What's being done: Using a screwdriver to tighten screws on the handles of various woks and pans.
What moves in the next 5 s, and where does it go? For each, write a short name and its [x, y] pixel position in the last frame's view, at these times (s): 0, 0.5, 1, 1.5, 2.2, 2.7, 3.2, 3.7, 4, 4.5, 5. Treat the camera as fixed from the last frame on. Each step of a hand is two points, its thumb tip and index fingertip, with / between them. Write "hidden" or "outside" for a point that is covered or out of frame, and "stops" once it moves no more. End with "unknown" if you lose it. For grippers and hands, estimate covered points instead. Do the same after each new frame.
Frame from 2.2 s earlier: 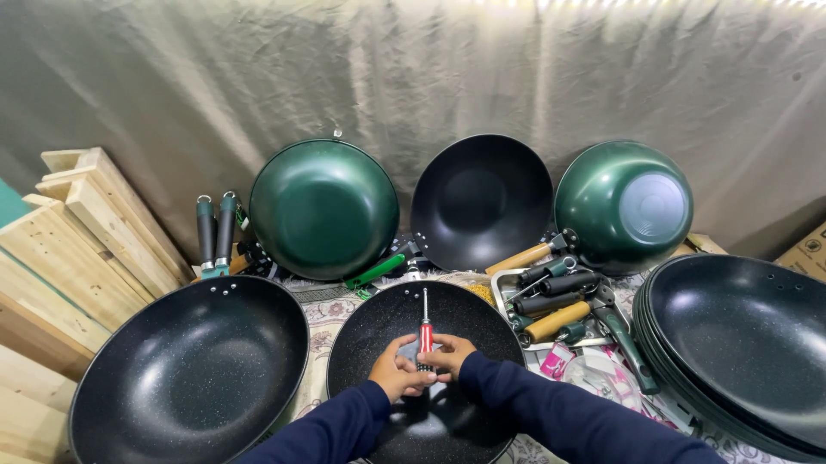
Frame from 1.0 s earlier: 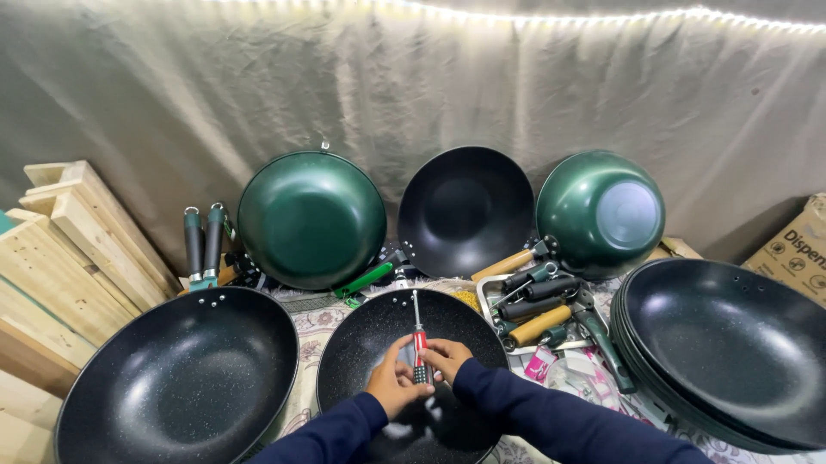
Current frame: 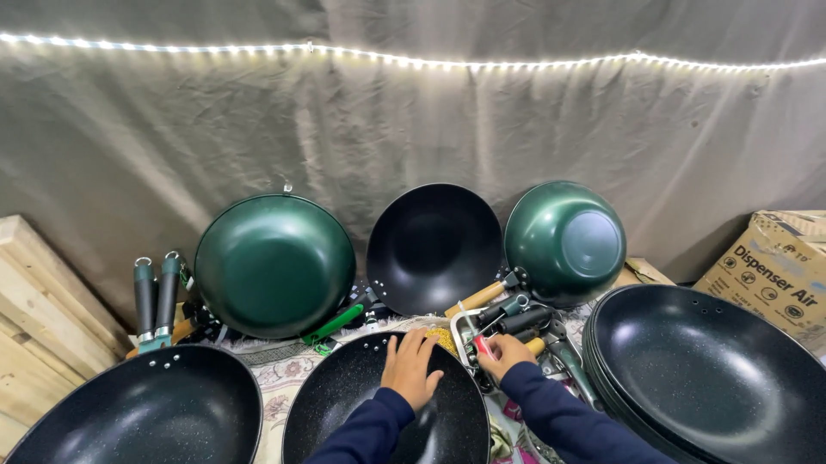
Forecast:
red-handled screwdriver: [481, 345] [474, 360] [471, 359] hidden hidden hidden hidden [479, 375] stops
black speckled wok: [386, 424] [383, 425] [375, 430] [373, 431] [380, 449] [380, 455] stops
black tubular handle grip: [525, 320] [525, 320] [525, 320] [525, 320] [525, 320] [525, 320] [512, 323] [499, 317] [455, 345] [440, 370] [441, 366]
left hand: [439, 372]/[435, 338] [442, 381]/[437, 343] [456, 384]/[454, 361] [405, 352]/[396, 336] [439, 380]/[433, 372] [439, 386]/[446, 366] [500, 357]/[503, 314] [491, 348]/[490, 297] [438, 336]/[452, 316] [419, 386]/[423, 354] [427, 389]/[430, 364]
right hand: [479, 356]/[484, 352] [472, 371]/[478, 360] [468, 360]/[479, 352] [457, 362]/[458, 364] [459, 359]/[455, 352] [456, 362]/[458, 356] [514, 339]/[504, 325] [504, 313]/[499, 291] [456, 356]/[453, 335] [448, 336]/[447, 332] [455, 331]/[454, 334]

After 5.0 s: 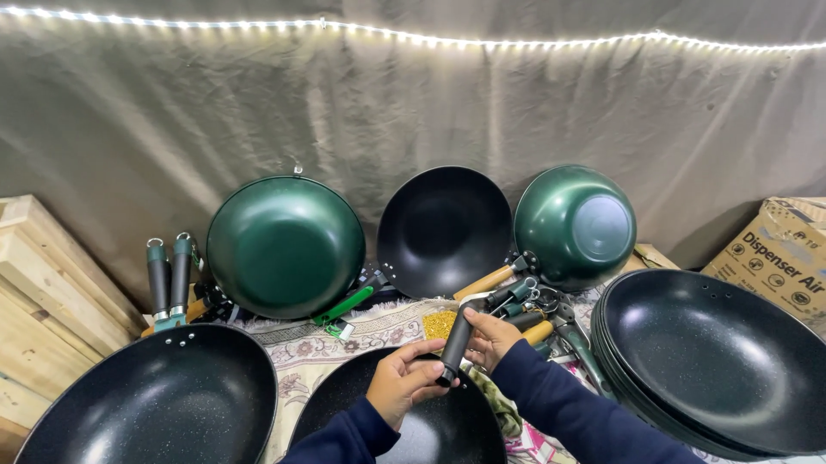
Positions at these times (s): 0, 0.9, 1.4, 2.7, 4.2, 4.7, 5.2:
black tubular handle grip: [456, 345] [506, 317] [493, 322] [480, 329] stops
left hand: [443, 367]/[444, 344] [402, 387]/[402, 339] [399, 393]/[396, 347] [460, 380]/[447, 366] [459, 381]/[447, 368] [465, 380]/[454, 348] [522, 348]/[522, 329]
right hand: [467, 312]/[466, 315] [511, 305]/[526, 288] [499, 308]/[513, 295] [492, 312]/[495, 298] [477, 321]/[493, 299] [510, 304]/[514, 296] [537, 296]/[542, 284]

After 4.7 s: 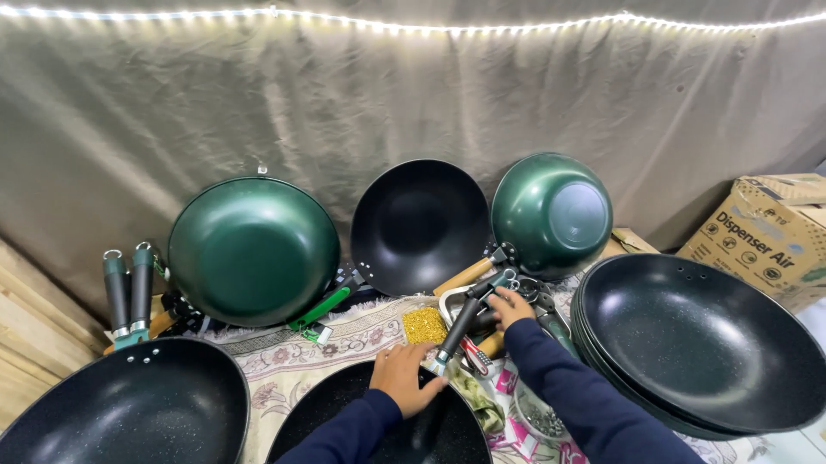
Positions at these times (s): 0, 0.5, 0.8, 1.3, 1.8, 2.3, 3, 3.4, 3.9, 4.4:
green end cap with ring bolt: hidden [518, 281] [511, 277] [520, 268] [508, 263] [445, 287] [460, 295] [456, 311] [438, 305] [501, 279]
left hand: [446, 378]/[434, 346] [503, 341]/[503, 321] [522, 320]/[502, 293] [550, 299]/[517, 265] [467, 294]/[463, 273] [439, 327]/[447, 321] [454, 327]/[462, 322] [459, 324]/[462, 334] [439, 317]/[440, 325] [441, 354]/[427, 337]
right hand: [490, 296]/[494, 288] [518, 286]/[523, 274] [513, 269]/[515, 268] [527, 252]/[526, 257] [522, 236]/[520, 241] [450, 252]/[442, 249] [484, 254]/[460, 257] [459, 276]/[461, 259] [430, 290]/[436, 274] [501, 261]/[517, 257]

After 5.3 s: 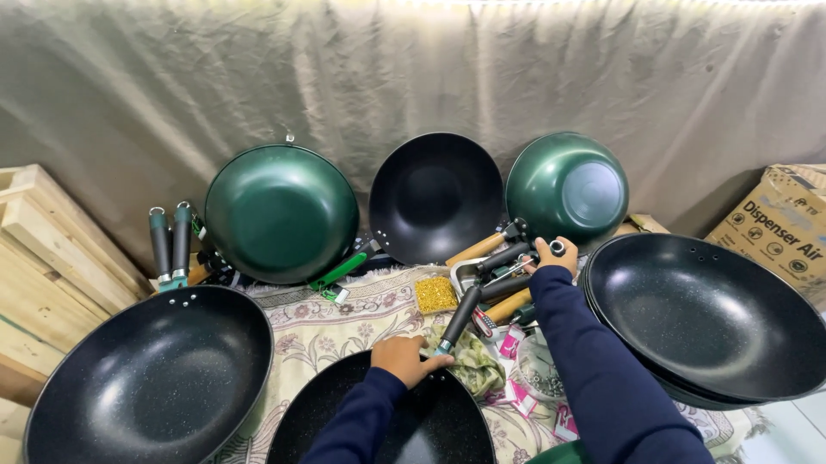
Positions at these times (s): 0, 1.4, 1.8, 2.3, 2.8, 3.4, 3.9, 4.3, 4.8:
green end cap with ring bolt: [541, 255] [532, 254] [500, 264] [484, 284] stops
left hand: [456, 360]/[422, 351] [459, 339]/[442, 345] stops
right hand: [539, 240]/[554, 238] [532, 238]/[547, 236] [492, 252]/[504, 247] [491, 262]/[483, 268] [485, 271]/[484, 267] [489, 274]/[483, 264] [492, 268]/[484, 262] [482, 265]/[484, 268] [492, 263]/[490, 269]

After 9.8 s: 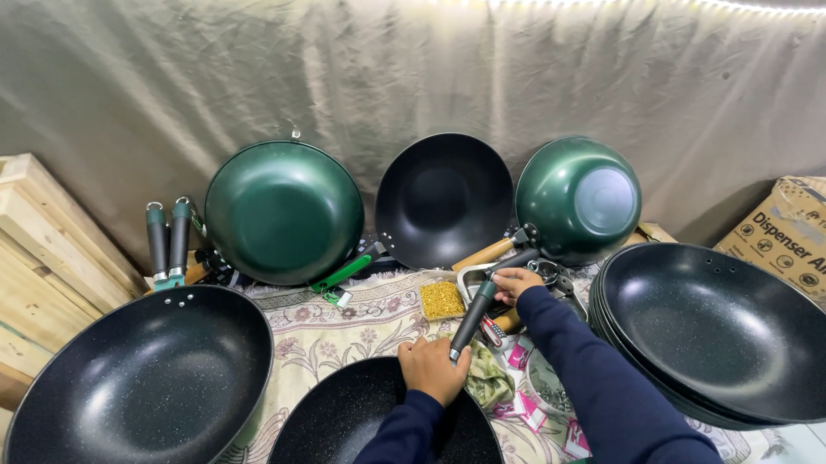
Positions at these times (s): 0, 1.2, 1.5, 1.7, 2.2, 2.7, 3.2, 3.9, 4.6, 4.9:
left hand: [467, 347]/[449, 355] [481, 344]/[458, 327] [470, 338]/[450, 343] stops

